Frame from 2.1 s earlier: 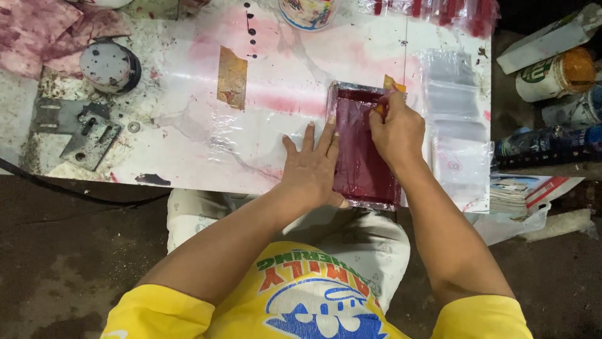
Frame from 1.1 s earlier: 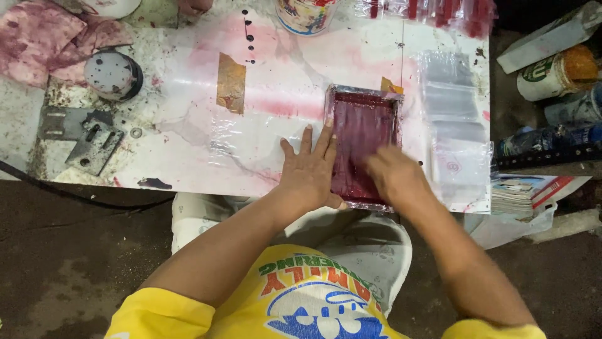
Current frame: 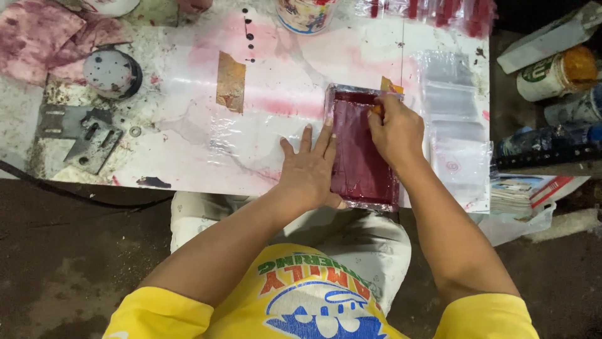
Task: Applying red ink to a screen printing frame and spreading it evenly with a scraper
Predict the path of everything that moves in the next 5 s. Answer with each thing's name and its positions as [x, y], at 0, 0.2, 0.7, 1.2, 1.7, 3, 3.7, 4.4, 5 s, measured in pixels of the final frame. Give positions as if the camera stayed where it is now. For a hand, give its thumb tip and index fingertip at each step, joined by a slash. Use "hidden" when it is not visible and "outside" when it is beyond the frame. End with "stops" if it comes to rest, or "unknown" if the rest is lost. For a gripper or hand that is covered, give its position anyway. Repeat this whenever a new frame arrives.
small orange scraper: [376, 110] [374, 110] [372, 105] [364, 121] [366, 194] [367, 105] [368, 122] [364, 193] [360, 182]
right hand: [374, 114]/[377, 103] [373, 111]/[377, 102] [375, 108]/[376, 96] [365, 122]/[371, 121] [366, 194]/[367, 194] [371, 108]/[370, 101] [375, 126]/[376, 121] [367, 192]/[368, 194] [363, 171]/[358, 172]

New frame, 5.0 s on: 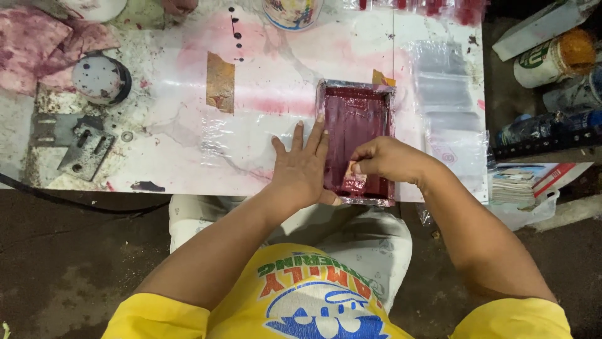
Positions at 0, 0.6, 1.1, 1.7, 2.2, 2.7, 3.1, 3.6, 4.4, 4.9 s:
small orange scraper: [355, 176] [360, 98] [377, 99] [359, 104] [357, 167] [376, 125] [370, 110] [376, 106] [359, 187] [353, 166]
right hand: [357, 165]/[352, 166] [362, 104]/[363, 96] [376, 93]/[377, 88] [361, 105]/[362, 102] [362, 169]/[363, 170] [380, 123]/[381, 114] [368, 115]/[374, 108] [375, 111]/[383, 100] [360, 184]/[367, 190] [359, 156]/[357, 150]

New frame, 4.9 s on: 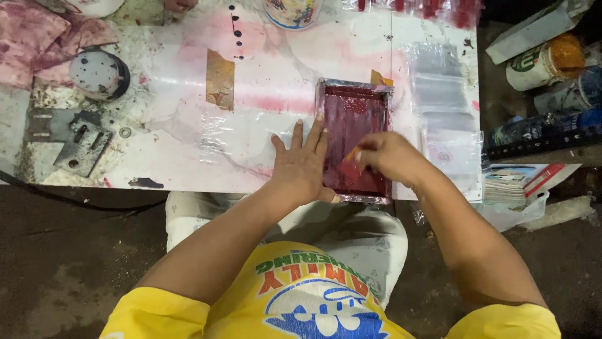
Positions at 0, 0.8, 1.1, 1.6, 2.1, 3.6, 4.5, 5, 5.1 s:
small orange scraper: [352, 164] [370, 106] [369, 108] [346, 106] [356, 184] [363, 102] [355, 193] stops
left hand: [333, 199]/[324, 136] [333, 199]/[324, 136] [333, 198]/[324, 136] [332, 198]/[324, 135] [335, 199]/[324, 136] [331, 197]/[323, 136] [333, 199]/[323, 135] [343, 176]/[324, 135] [344, 175]/[324, 136]
right hand: [358, 154]/[356, 149] [364, 114]/[369, 108] [366, 114]/[371, 112] [349, 106]/[350, 104] [359, 183]/[361, 183] [367, 106]/[366, 100] [355, 195]/[355, 191] [403, 191]/[404, 176] [408, 188]/[409, 175]

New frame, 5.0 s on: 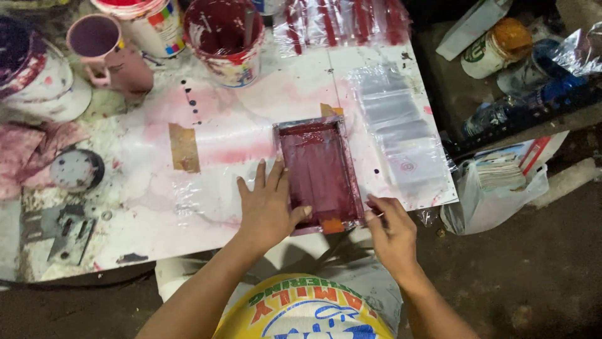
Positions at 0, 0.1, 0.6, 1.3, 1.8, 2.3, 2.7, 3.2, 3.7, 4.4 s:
red-inked screen printing frame: [318, 176] [318, 176] [318, 176] [318, 176] [318, 176] [318, 176] [318, 176] [317, 175] [340, 165] [359, 158]
small orange scraper: [331, 223] [331, 223] [331, 223] [331, 223] [331, 223] [331, 223] [331, 223] [331, 223] [363, 221] [381, 230]
left hand: [310, 210]/[286, 174] [311, 207]/[287, 174] [265, 223]/[238, 186] [258, 229]/[227, 192] [248, 215]/[228, 184] [239, 210]/[231, 183] [238, 209]/[233, 184] [238, 209]/[232, 184] [237, 210]/[232, 185] [231, 212]/[215, 183]
right hand: [369, 211]/[367, 196] [375, 206]/[374, 194] [369, 207]/[370, 194] [362, 196]/[368, 189] [354, 198]/[366, 193] [358, 194]/[360, 197] [353, 187]/[359, 186] [355, 187]/[360, 189] [374, 183]/[373, 185] [398, 184]/[401, 185]

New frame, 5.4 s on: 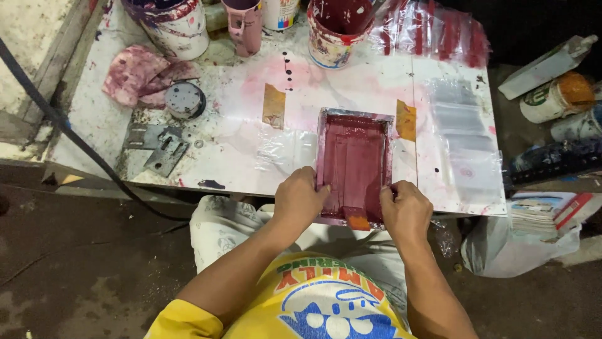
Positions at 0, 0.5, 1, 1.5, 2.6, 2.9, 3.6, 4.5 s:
red-inked screen printing frame: [355, 169] [353, 163] [350, 158] [350, 153] stops
small orange scraper: [357, 220] [354, 213] [351, 207] [353, 201] [355, 199] stops
left hand: [326, 188]/[313, 181] [318, 183]/[308, 176] [314, 175]/[307, 169] [317, 172]/[310, 166] [320, 170]/[312, 166] stops
right hand: [389, 190]/[393, 196] [391, 185]/[389, 187] [383, 214]/[384, 202] [379, 213]/[386, 197] [381, 208]/[385, 196] stops

